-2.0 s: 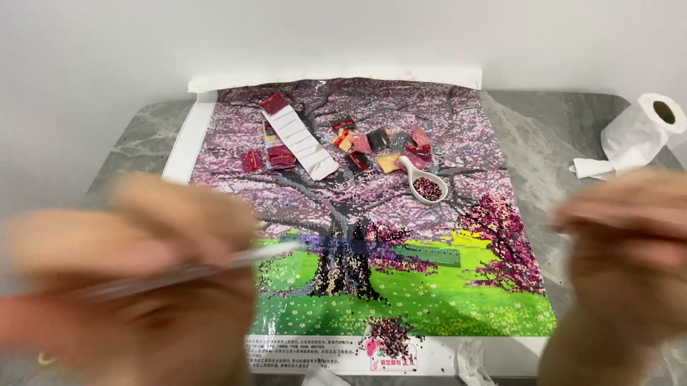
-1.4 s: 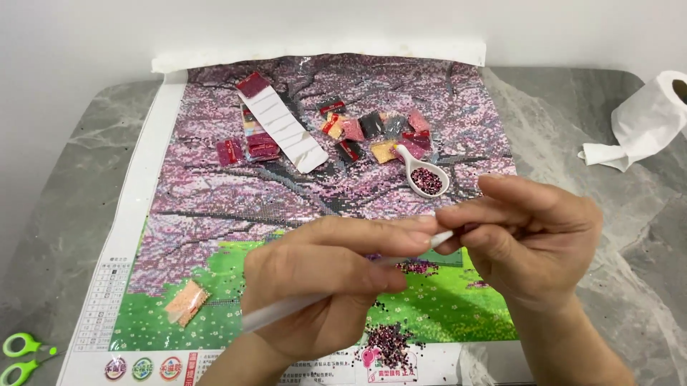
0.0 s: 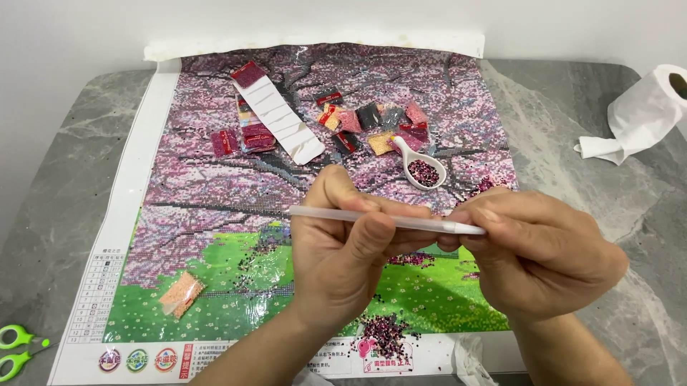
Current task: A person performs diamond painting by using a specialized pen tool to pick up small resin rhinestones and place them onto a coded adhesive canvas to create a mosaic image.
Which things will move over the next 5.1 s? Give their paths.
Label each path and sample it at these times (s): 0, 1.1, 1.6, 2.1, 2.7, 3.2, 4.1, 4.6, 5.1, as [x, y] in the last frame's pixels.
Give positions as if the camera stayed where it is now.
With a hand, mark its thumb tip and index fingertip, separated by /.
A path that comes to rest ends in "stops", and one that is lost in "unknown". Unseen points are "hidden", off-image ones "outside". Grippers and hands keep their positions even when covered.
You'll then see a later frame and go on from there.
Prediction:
translucent white diamond painting pen: [386, 220] [376, 211] [377, 282] [391, 299] [375, 295] [379, 296] [335, 261] [350, 265] [348, 260]
left hand: [382, 217]/[363, 212] [362, 210]/[356, 197] [394, 293]/[392, 277] [403, 306]/[406, 295] [383, 302]/[384, 294] [386, 302]/[387, 294] [352, 265]/[348, 258] [367, 267]/[370, 264] [362, 260]/[364, 256]
right hand: [473, 232]/[485, 212] [511, 188]/[510, 177] [452, 196]/[453, 193] [440, 207]/[440, 201] [438, 207]/[439, 199] [436, 208]/[438, 201] [425, 232]/[427, 216] [395, 291]/[395, 268] [395, 291]/[393, 267]

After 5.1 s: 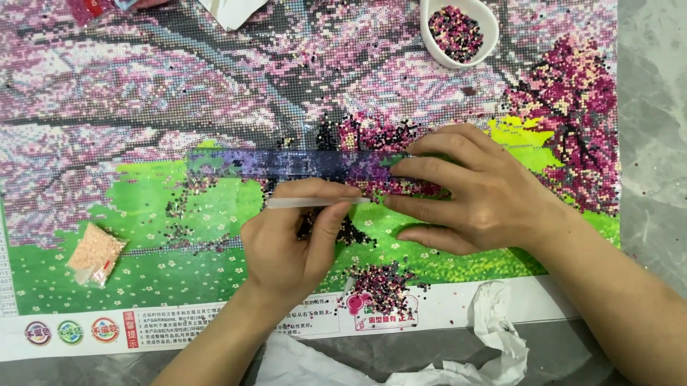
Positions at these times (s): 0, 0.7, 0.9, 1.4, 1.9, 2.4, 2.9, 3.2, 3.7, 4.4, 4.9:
translucent white diamond painting pen: [318, 202] [288, 97] [278, 93] [290, 94] [303, 100] [295, 95] [308, 97] [277, 85] [302, 97] [286, 86] [296, 89]
left hand: [341, 201]/[344, 191] [318, 109]/[309, 87] [303, 101]/[297, 83] [309, 106]/[309, 91] [318, 113]/[321, 107] [314, 106]/[313, 93] [321, 113]/[325, 107] [300, 93]/[301, 85] [318, 111]/[317, 97] [308, 98]/[304, 87] [318, 105]/[310, 95]
right hand: [394, 239]/[391, 202] [397, 236]/[389, 185] [403, 213]/[394, 166] [402, 195]/[397, 154] stops

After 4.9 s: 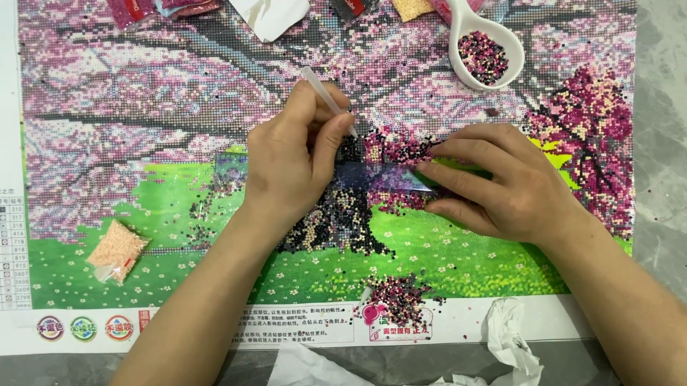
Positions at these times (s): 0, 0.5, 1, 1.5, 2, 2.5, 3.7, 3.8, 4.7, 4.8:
translucent white diamond painting pen: [328, 101] [338, 114] [338, 112] [339, 130] [358, 154] [360, 177] [360, 200] [360, 197] [383, 206] [381, 201]
left hand: [348, 117]/[341, 107] [349, 124]/[353, 119] [351, 125]/[351, 117] [366, 143]/[360, 132] [376, 171]/[376, 153] [385, 192]/[389, 184] [389, 207]/[380, 194] [391, 203]/[382, 190] [405, 208]/[409, 196] [407, 205]/[406, 191]
right hand: [423, 209]/[423, 168] [422, 210]/[422, 168] [422, 210]/[420, 168] [422, 221]/[420, 178] [443, 281]/[431, 218] [489, 298]/[477, 220] [439, 194]/[431, 217] [438, 194]/[424, 211] [438, 189]/[424, 205] [445, 184]/[424, 196]

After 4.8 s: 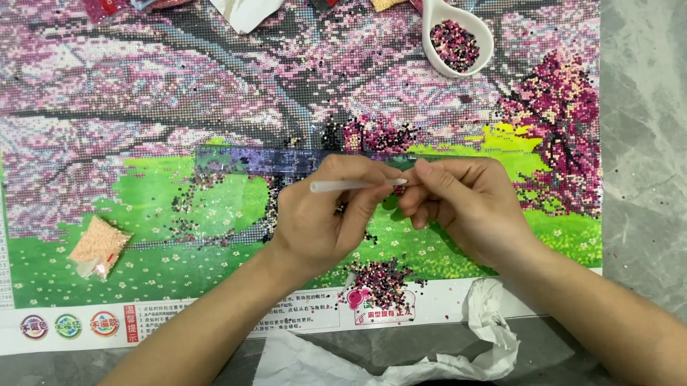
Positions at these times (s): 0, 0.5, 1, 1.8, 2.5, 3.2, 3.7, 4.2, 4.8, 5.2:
translucent white diamond painting pen: [357, 184] [292, 127] [346, 154] [313, 155] [328, 167] [324, 163] [329, 167] [335, 207] stops
small dark red wax piece: [466, 99] [466, 99] [466, 99] [466, 99] [466, 99] [466, 99] [463, 102] [426, 213] stops
left hand: [382, 188]/[381, 174] [326, 128]/[319, 123] [345, 152]/[348, 140] [325, 169]/[320, 139] [347, 183]/[342, 157] [340, 177]/[337, 157] [349, 179]/[344, 163] [364, 218]/[349, 201] stops
right hand: [421, 169]/[402, 182] [453, 141]/[404, 166] [432, 182]/[408, 151] [433, 194]/[429, 196] [413, 280]/[409, 275] [478, 172]/[474, 147] [461, 103]/[468, 96] [435, 212]/[454, 195] [432, 220]/[433, 205] [430, 222]/[432, 207]

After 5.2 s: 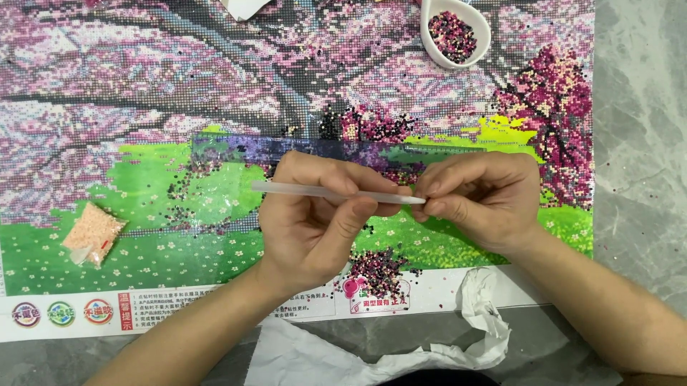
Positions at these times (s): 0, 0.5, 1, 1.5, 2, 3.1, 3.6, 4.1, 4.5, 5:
translucent white diamond painting pen: [339, 193] [352, 192] [382, 202] [365, 196] [411, 238] [390, 211] [229, 76] [265, 87] [282, 97] [299, 108]
small dark red wax piece: [428, 198] hidden hidden hidden hidden hidden hidden hidden [456, 73] [456, 73]
left hand: [365, 204]/[350, 187] [375, 201]/[354, 187] [383, 201]/[379, 204] [388, 208]/[381, 188] [415, 258]/[429, 233] [404, 232]/[404, 210] [261, 88]/[253, 75] [300, 96]/[287, 86] [312, 105]/[303, 97] [323, 115]/[317, 111]
right hand: [429, 210]/[431, 196] [433, 222]/[435, 203] [447, 232]/[442, 209] [456, 158]/[444, 146] [459, 104]/[465, 91] [465, 81]/[467, 77] stops

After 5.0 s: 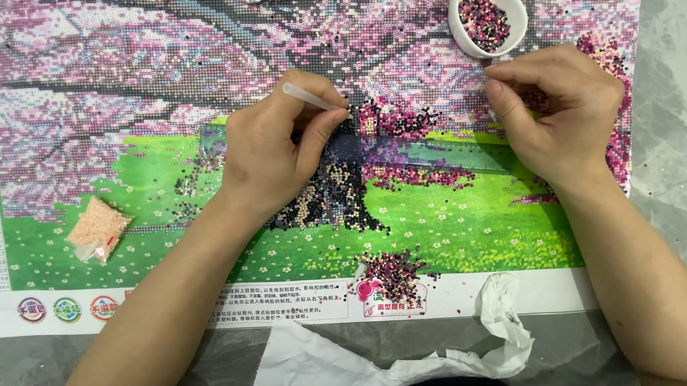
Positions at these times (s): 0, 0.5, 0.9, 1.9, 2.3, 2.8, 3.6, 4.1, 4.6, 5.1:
translucent white diamond painting pen: [316, 101] [271, 71] [271, 74] [272, 71] [268, 70] [269, 69] [267, 67] [260, 69] [272, 245] [313, 250]
left hand: [341, 108]/[335, 104] [306, 82]/[294, 71] [304, 84]/[294, 70] [302, 84]/[296, 70] [299, 82]/[293, 69] [297, 77]/[289, 65] [295, 78]/[292, 67] [285, 75]/[277, 60] [328, 285]/[309, 231] [364, 289]/[351, 237]
right hand: [492, 76]/[492, 70] [384, 192]/[385, 121] [349, 193]/[356, 121] [352, 184]/[359, 120] [352, 184]/[353, 120] [338, 177]/[341, 103] [345, 157]/[345, 86] [378, 97]/[392, 77] [508, 317]/[480, 268] [496, 364]/[475, 296]

